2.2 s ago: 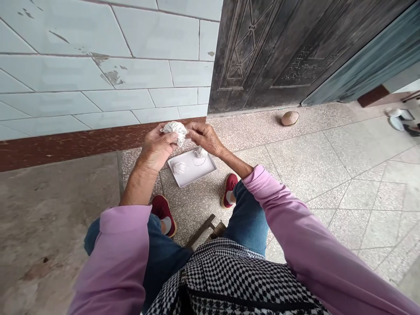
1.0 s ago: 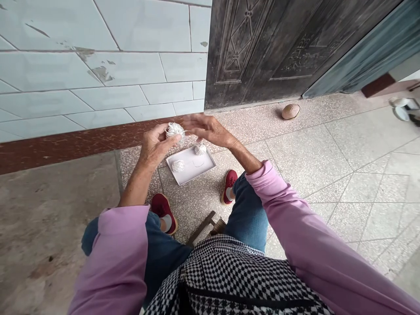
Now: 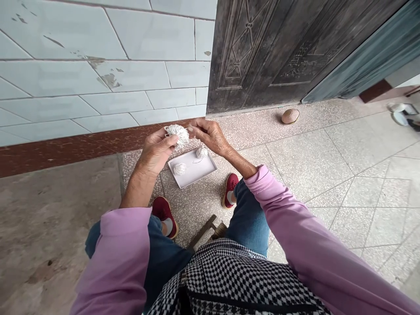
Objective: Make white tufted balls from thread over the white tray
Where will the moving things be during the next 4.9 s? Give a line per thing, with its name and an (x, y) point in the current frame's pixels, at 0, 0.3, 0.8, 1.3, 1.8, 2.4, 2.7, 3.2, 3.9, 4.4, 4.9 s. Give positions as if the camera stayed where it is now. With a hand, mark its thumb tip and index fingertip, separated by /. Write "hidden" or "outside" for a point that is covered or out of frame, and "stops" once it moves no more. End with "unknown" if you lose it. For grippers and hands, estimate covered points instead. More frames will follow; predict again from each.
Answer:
white tufted thread ball: (178, 135) (174, 132) (186, 140) (184, 139) (182, 136) (177, 136) (188, 146) (169, 129) (178, 137) (173, 129) (184, 140)
left hand: (181, 136)/(176, 131) (177, 134)/(170, 127) (188, 144)/(189, 136) (184, 141)/(184, 134) (184, 142)/(180, 132) (184, 142)/(174, 134) (184, 147)/(185, 141) (172, 132)/(164, 124) (178, 136)/(176, 128) (174, 129)/(168, 124) (188, 142)/(183, 135)

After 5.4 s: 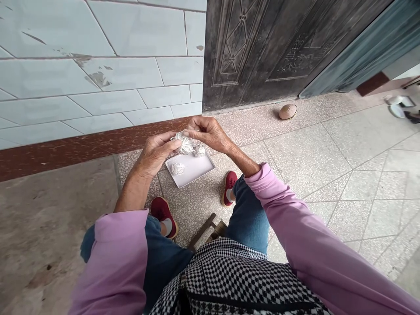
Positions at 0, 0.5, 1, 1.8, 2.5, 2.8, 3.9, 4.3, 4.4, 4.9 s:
white tufted thread ball: (186, 143) (179, 137) (163, 129) (186, 141) (183, 138) (177, 135) (181, 139) (181, 139) (180, 139) (179, 135)
left hand: (184, 140)/(182, 139) (182, 140)/(175, 131) (168, 127)/(154, 126) (188, 142)/(181, 136) (185, 143)/(181, 129) (178, 134)/(173, 128) (186, 146)/(182, 136) (185, 142)/(182, 135) (183, 142)/(181, 135) (180, 138)/(176, 126)
right hand: (170, 130)/(196, 135) (167, 124)/(193, 131) (174, 140)/(182, 149) unknown

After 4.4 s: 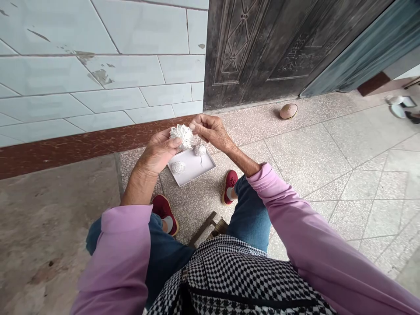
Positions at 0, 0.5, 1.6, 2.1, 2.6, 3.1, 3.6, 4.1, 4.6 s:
white tufted thread ball: (182, 136) (180, 132) (176, 129) (184, 136) (180, 133) (179, 134) (173, 134) (179, 135) (175, 135)
left hand: (184, 138)/(182, 132) (182, 135)/(177, 123) (181, 132)/(174, 122) (189, 140)/(186, 128) (190, 138)/(184, 132) (186, 134)/(180, 131) (179, 132)/(174, 131) (183, 130)/(178, 130) (174, 125)/(174, 126)
right hand: (175, 118)/(198, 129) (173, 126)/(186, 135) (178, 136)/(188, 143) (172, 135)/(195, 137) (175, 128)/(195, 134) (184, 122)/(201, 129) (210, 124)/(211, 124) (177, 137)/(188, 138) (173, 141)/(177, 134)

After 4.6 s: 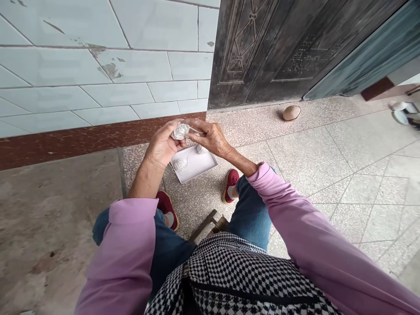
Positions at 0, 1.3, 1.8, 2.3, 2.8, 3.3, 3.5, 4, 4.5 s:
white tufted thread ball: (181, 131) (176, 129) (192, 135) (180, 127) (187, 134) (180, 129) (175, 128) (188, 140) (186, 133)
left hand: (181, 121)/(180, 122) (185, 134)/(177, 127) (196, 141)/(189, 129) (187, 132)/(175, 120) (194, 132)/(191, 126) (186, 130)/(180, 124) (182, 128)/(174, 123) (197, 146)/(192, 137) (188, 137)/(177, 129)
right hand: (179, 137)/(183, 131) (180, 139)/(196, 146) (178, 119)/(199, 133) unknown

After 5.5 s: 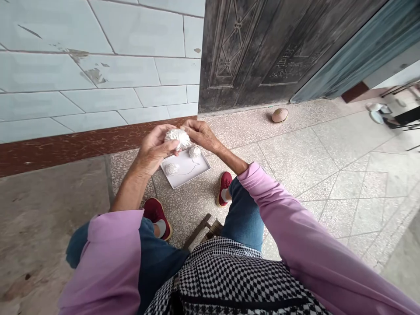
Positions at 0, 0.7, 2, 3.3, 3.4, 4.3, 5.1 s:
white tufted thread ball: (178, 139) (181, 142) (177, 138) (174, 139) (179, 143) (178, 138) (166, 132)
left hand: (183, 143)/(177, 132) (184, 144)/(183, 138) (179, 139)/(180, 133) (176, 142)/(173, 136) (181, 148)/(178, 143) (171, 126)/(179, 130) (171, 130)/(159, 130)
right hand: (168, 123)/(188, 134) (169, 130)/(191, 134) (170, 122)/(194, 131) (172, 134)/(187, 139) (174, 136)/(188, 140) (173, 146)/(175, 141) (172, 146)/(180, 151)

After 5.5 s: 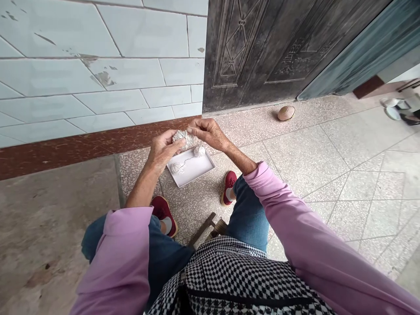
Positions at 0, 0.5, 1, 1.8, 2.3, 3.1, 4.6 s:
white tufted thread ball: (182, 138) (182, 134) (172, 132) (135, 153) (148, 166) (163, 124) (169, 128)
left hand: (189, 139)/(182, 138) (184, 136)/(176, 131) (172, 132)/(163, 127) (144, 153)/(128, 145) (148, 175)/(137, 159) (166, 124)/(160, 119) (171, 130)/(168, 120)
right hand: (179, 127)/(193, 136) (177, 118)/(189, 129) (167, 126)/(183, 137) (142, 165)/(159, 169) (114, 149)/(156, 146) (137, 110)/(167, 117) (160, 110)/(182, 121)

